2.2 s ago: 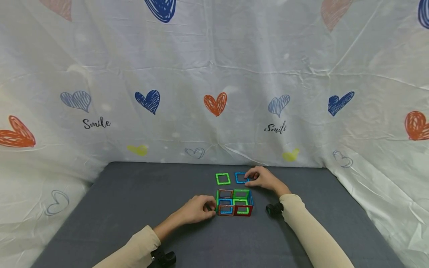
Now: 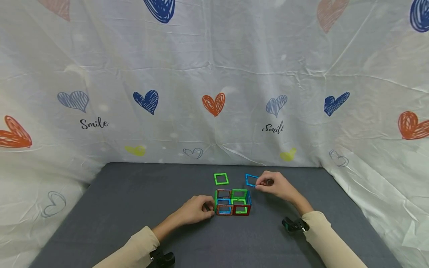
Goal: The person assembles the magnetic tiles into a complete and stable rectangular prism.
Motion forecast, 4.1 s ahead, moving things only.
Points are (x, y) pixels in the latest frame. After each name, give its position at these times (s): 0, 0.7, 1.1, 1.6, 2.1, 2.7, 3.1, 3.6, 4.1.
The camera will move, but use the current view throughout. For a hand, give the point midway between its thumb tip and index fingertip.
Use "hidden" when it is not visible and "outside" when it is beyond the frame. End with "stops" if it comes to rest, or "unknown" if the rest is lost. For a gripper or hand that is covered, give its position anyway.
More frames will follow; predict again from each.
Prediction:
blue square magnetic tile: (253, 181) (258, 182) (256, 185) (249, 192) (243, 193) stops
left hand: (213, 212) (214, 211) (215, 211) (214, 210) (214, 210) (214, 210) (214, 210) (213, 210) (208, 201)
right hand: (255, 188) (262, 190) (260, 194) (252, 200) (246, 202) stops

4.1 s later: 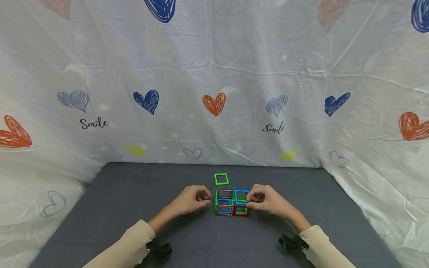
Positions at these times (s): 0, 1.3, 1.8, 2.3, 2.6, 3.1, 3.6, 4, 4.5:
green square magnetic tile: (221, 179) (221, 179) (221, 179) (221, 179) (221, 179) (221, 179) (215, 178) (209, 178) (205, 183)
left hand: (208, 201) (211, 185) (216, 181) (219, 182) (219, 185) (217, 185) (211, 184) (205, 185) (200, 191)

